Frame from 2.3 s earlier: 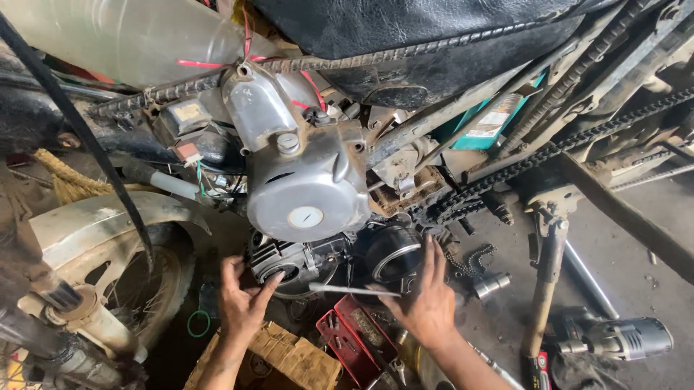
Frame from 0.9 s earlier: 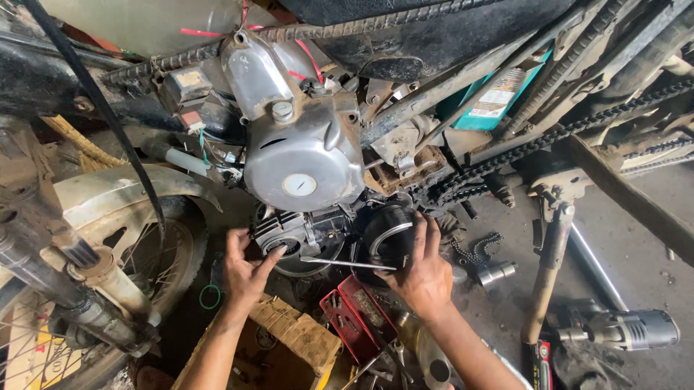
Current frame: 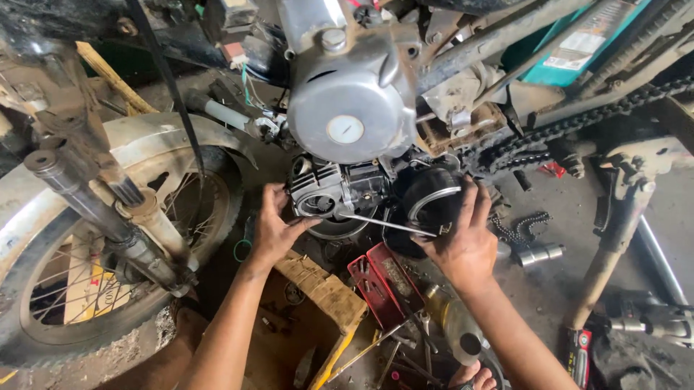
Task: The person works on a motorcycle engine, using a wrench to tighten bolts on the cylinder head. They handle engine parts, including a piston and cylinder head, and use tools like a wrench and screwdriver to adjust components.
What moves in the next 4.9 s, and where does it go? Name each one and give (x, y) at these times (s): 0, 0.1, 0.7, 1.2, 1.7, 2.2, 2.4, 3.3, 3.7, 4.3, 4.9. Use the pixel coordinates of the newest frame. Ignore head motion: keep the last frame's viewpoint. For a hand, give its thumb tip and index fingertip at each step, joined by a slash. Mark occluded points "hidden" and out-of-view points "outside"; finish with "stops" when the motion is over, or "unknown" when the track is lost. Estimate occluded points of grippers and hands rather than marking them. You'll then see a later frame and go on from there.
long flathead screwdriver with black handle: (421, 232) (421, 231) (430, 242) (365, 292) (323, 291) (339, 286) (351, 280) (334, 288) (313, 309) (440, 279) (425, 231)
left hand: (318, 220)/(286, 190) (320, 221)/(287, 188) (328, 205)/(291, 168) (317, 211)/(295, 175) (316, 212)/(295, 177) (313, 214)/(294, 179) (312, 215)/(293, 178) (312, 212)/(294, 180) (315, 214)/(297, 177) (314, 214)/(292, 182) (316, 212)/(291, 182)
right hand: (413, 237)/(471, 179) (411, 237)/(470, 179) (431, 248)/(485, 181) (358, 307)/(355, 328) (313, 285)/(306, 304) (327, 278)/(330, 301) (346, 276)/(344, 295) (327, 270)/(325, 296) (305, 305)/(298, 319) (444, 299)/(462, 244) (406, 233)/(472, 180)

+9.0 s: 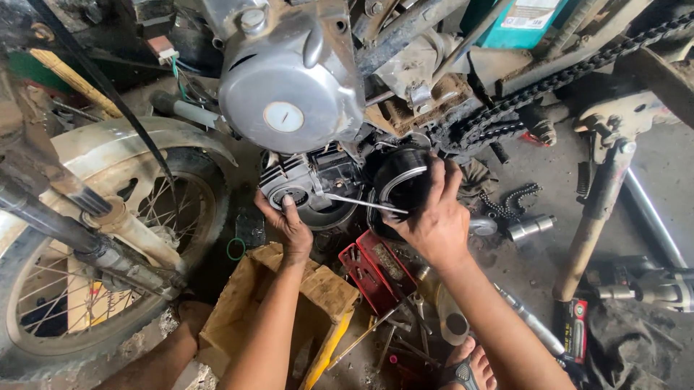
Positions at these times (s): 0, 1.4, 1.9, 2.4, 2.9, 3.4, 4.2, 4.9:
long flathead screwdriver with black handle: (396, 210) (394, 210) (397, 211) (401, 209) (399, 209) (374, 269) (294, 284) (302, 289)
left hand: (288, 199)/(269, 184) (289, 198)/(273, 186) (290, 198)/(272, 186) (292, 197)/(253, 169) (295, 198)/(264, 156) (286, 204)/(259, 161) (274, 205)/(251, 164) (282, 201)/(257, 163)
right hand: (383, 214)/(437, 155) (389, 214)/(438, 155) (384, 211)/(440, 155) (388, 212)/(443, 157) (383, 213)/(441, 155) (355, 289)/(382, 286) (297, 255)/(287, 279) (294, 247)/(294, 273)

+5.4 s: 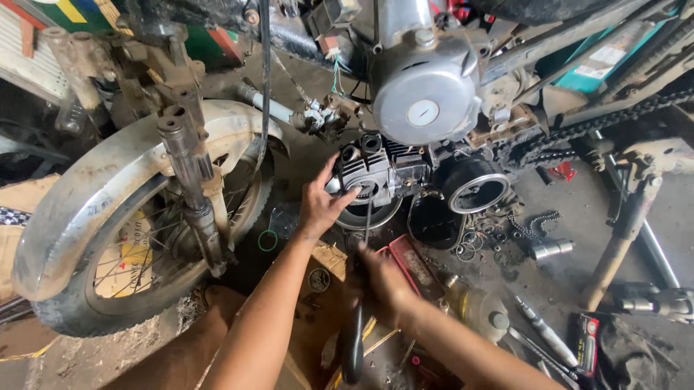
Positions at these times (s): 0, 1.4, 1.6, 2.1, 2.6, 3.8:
right hand: (361, 243)/(358, 266) (483, 232)/(515, 201) (459, 221)/(520, 179) (452, 210)/(508, 160) (464, 215)/(488, 183) (442, 207)/(503, 163)

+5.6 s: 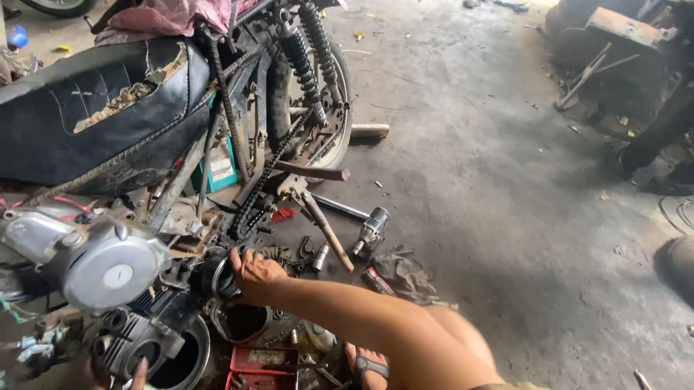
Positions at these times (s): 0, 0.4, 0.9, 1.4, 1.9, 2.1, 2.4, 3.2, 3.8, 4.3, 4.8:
left hand: (148, 359)/(85, 353) (144, 357)/(89, 358) (148, 358)/(81, 356) (161, 354)/(81, 355) (159, 357)/(81, 359) (160, 357)/(81, 359) (162, 356)/(82, 357) (160, 353)/(86, 356) (144, 342)/(86, 348) (140, 361)/(88, 356) (132, 374)/(82, 371)
right hand: (227, 295)/(232, 247) (223, 301)/(238, 245) (212, 301)/(233, 243) (207, 296)/(229, 237) (208, 295)/(228, 237) (204, 295)/(227, 237) (204, 297)/(227, 237) (206, 295)/(229, 236) (245, 316)/(253, 301) (359, 342)/(367, 336) outside

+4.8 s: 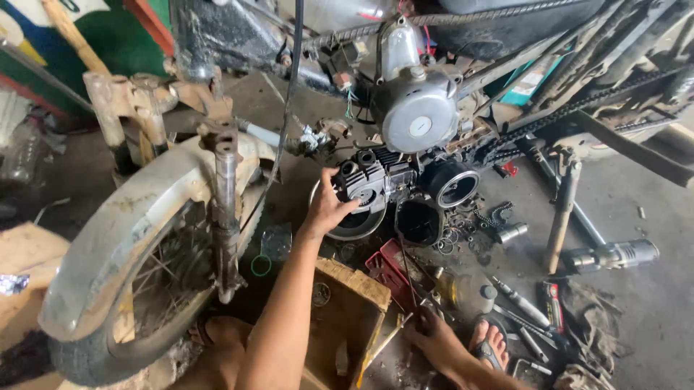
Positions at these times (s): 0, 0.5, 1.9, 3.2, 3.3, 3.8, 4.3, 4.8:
long flathead screwdriver with black handle: (413, 292) (409, 267) (380, 276) (394, 268) (396, 269) (410, 264) (409, 267) (413, 262)
left hand: (358, 202)/(338, 173) (357, 201)/(338, 170) (368, 189)/(331, 176) (369, 193)/(334, 177) stops
right hand: (409, 332)/(414, 309) (419, 304)/(417, 271) (387, 306)/(387, 287) (411, 286)/(399, 281) (411, 286)/(400, 282) (427, 275)/(418, 281) (426, 277)/(414, 268) (433, 274)/(423, 279)

